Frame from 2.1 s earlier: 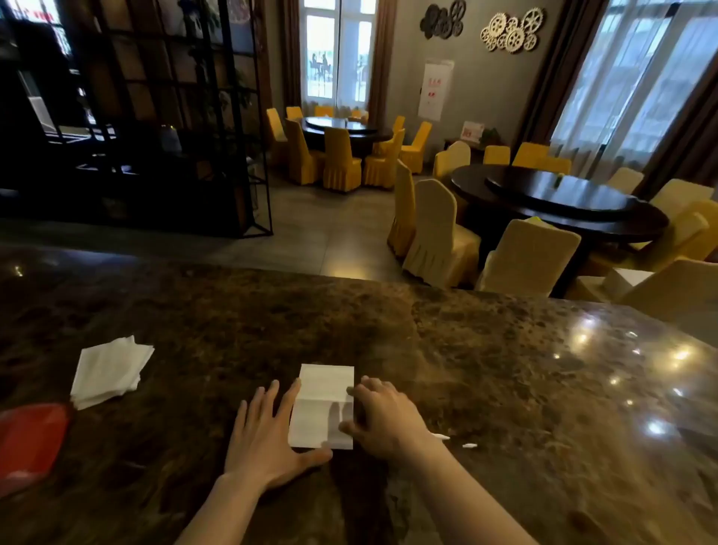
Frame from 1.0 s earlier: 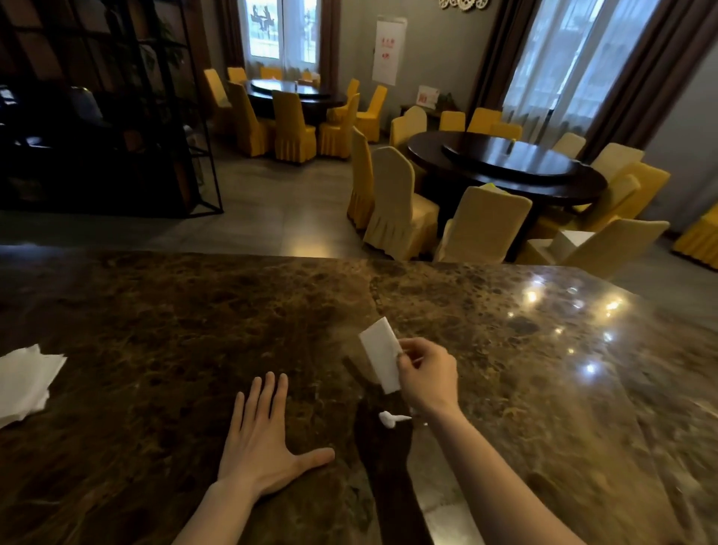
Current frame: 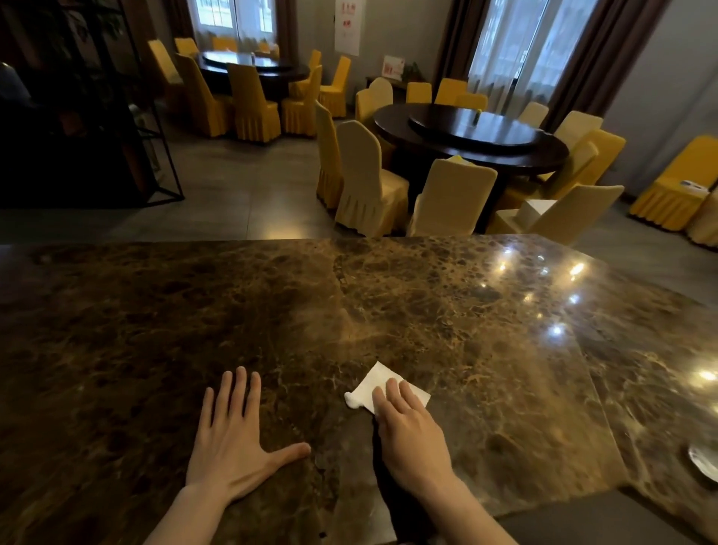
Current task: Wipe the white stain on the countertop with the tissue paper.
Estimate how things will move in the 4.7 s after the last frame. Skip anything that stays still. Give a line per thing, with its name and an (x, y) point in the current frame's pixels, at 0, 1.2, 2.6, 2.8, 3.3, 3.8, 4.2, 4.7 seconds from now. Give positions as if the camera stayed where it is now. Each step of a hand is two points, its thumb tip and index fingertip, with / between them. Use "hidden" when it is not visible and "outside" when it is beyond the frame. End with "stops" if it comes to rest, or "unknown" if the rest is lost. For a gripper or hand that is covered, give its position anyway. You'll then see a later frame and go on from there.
white tissue paper: (386, 392) (354, 393) (360, 401) (410, 395) (406, 392) (410, 391) (423, 394) (431, 392)
right hand: (381, 413)/(381, 386) (326, 421)/(334, 388) (335, 449)/(345, 398) (396, 435)/(401, 388) (397, 427)/(398, 385) (424, 406)/(414, 377) (428, 410)/(413, 383) (436, 392)/(429, 379)

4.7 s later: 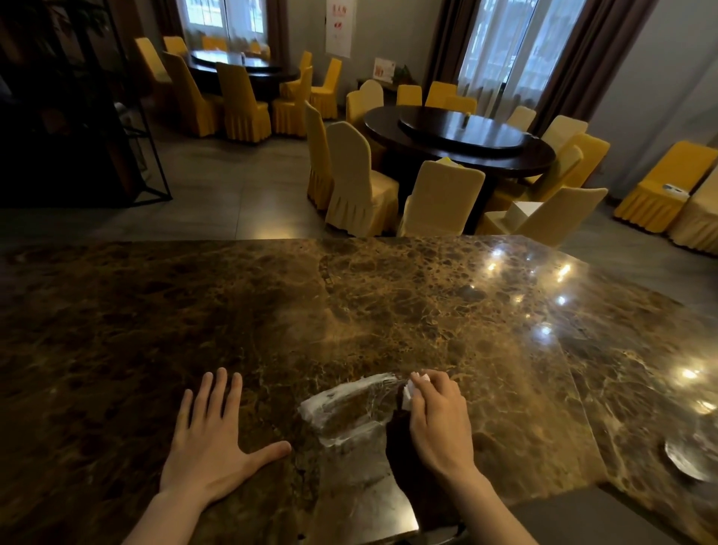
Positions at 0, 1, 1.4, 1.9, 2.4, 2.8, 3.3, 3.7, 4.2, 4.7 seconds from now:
white tissue paper: (413, 391) (413, 401) (416, 397) (336, 442) (324, 432) (370, 405) (366, 374) (381, 369) (370, 368) (357, 366)
left hand: (289, 443)/(233, 371) (289, 443)/(233, 371) (288, 443)/(232, 371) (289, 449)/(235, 371) (290, 460)/(237, 374) stops
right hand: (418, 391)/(411, 379) (414, 418)/(407, 411) (418, 410)/(411, 407) (331, 455)/(326, 437) (317, 463)/(314, 454) (363, 427)/(360, 430) (366, 382)/(359, 387) (383, 379)/(377, 382) (366, 379)/(362, 384) (356, 379)/(351, 380)

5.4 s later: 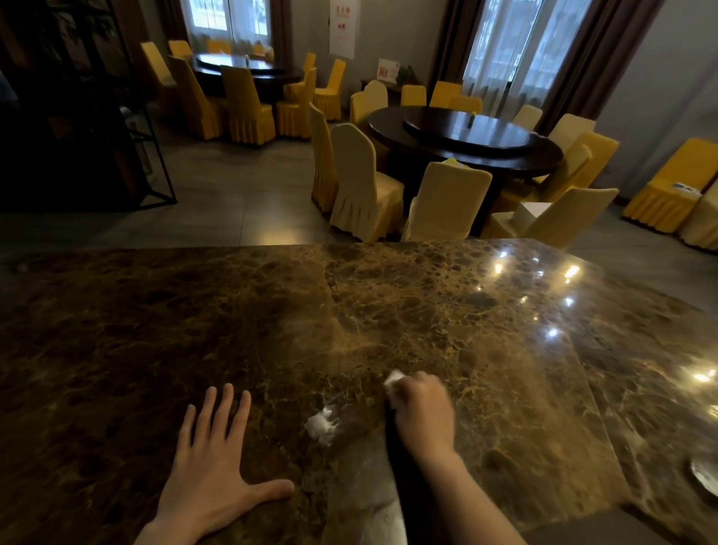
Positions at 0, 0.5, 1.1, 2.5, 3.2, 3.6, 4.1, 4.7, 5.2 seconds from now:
white tissue paper: (395, 385) (336, 407) (337, 405) (387, 396) (423, 395) (441, 375) (435, 377) (422, 397) (349, 430)
right hand: (396, 394)/(394, 395) (341, 406)/(334, 401) (330, 432)/(327, 417) (390, 413)/(381, 409) (431, 393)/(422, 391) (447, 371)/(449, 373) (440, 373)/(437, 382) (425, 402)/(421, 412) (354, 437)/(353, 455)

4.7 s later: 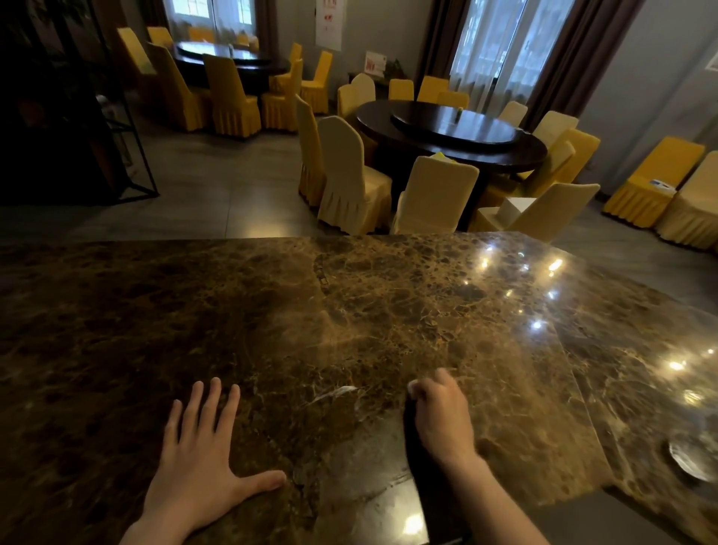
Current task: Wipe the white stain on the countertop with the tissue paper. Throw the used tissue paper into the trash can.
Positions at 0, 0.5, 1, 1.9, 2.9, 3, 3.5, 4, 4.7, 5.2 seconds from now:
white tissue paper: (413, 388) (340, 422) (347, 403) (299, 420) (319, 427) (285, 455) (314, 422) (301, 398) (353, 392) (303, 456)
left hand: (286, 473)/(230, 380) (286, 473)/(229, 381) (285, 475)/(229, 382) (285, 475)/(229, 382) (284, 481)/(229, 382) stops
right hand: (415, 392)/(411, 402) (344, 428)/(345, 446) (352, 402)/(350, 413) (304, 411)/(305, 425) (321, 425)/(323, 440) (286, 458)/(288, 470) (320, 431)/(315, 440) (309, 409)/(301, 413) (356, 392)/(361, 405) (308, 466)/(312, 470)

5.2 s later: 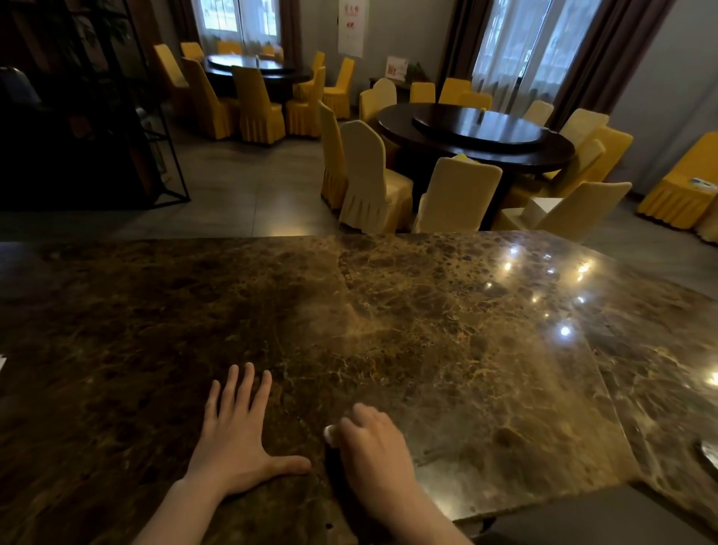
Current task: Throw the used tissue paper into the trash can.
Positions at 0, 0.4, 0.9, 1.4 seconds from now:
white tissue paper: (331, 435) (430, 398) (401, 433) outside
left hand: (314, 460)/(263, 366) (312, 460)/(263, 366) (309, 459)/(263, 378) (317, 462)/(264, 394)
right hand: (335, 444)/(339, 448) (438, 399)/(436, 402) (408, 436)/(403, 427) outside

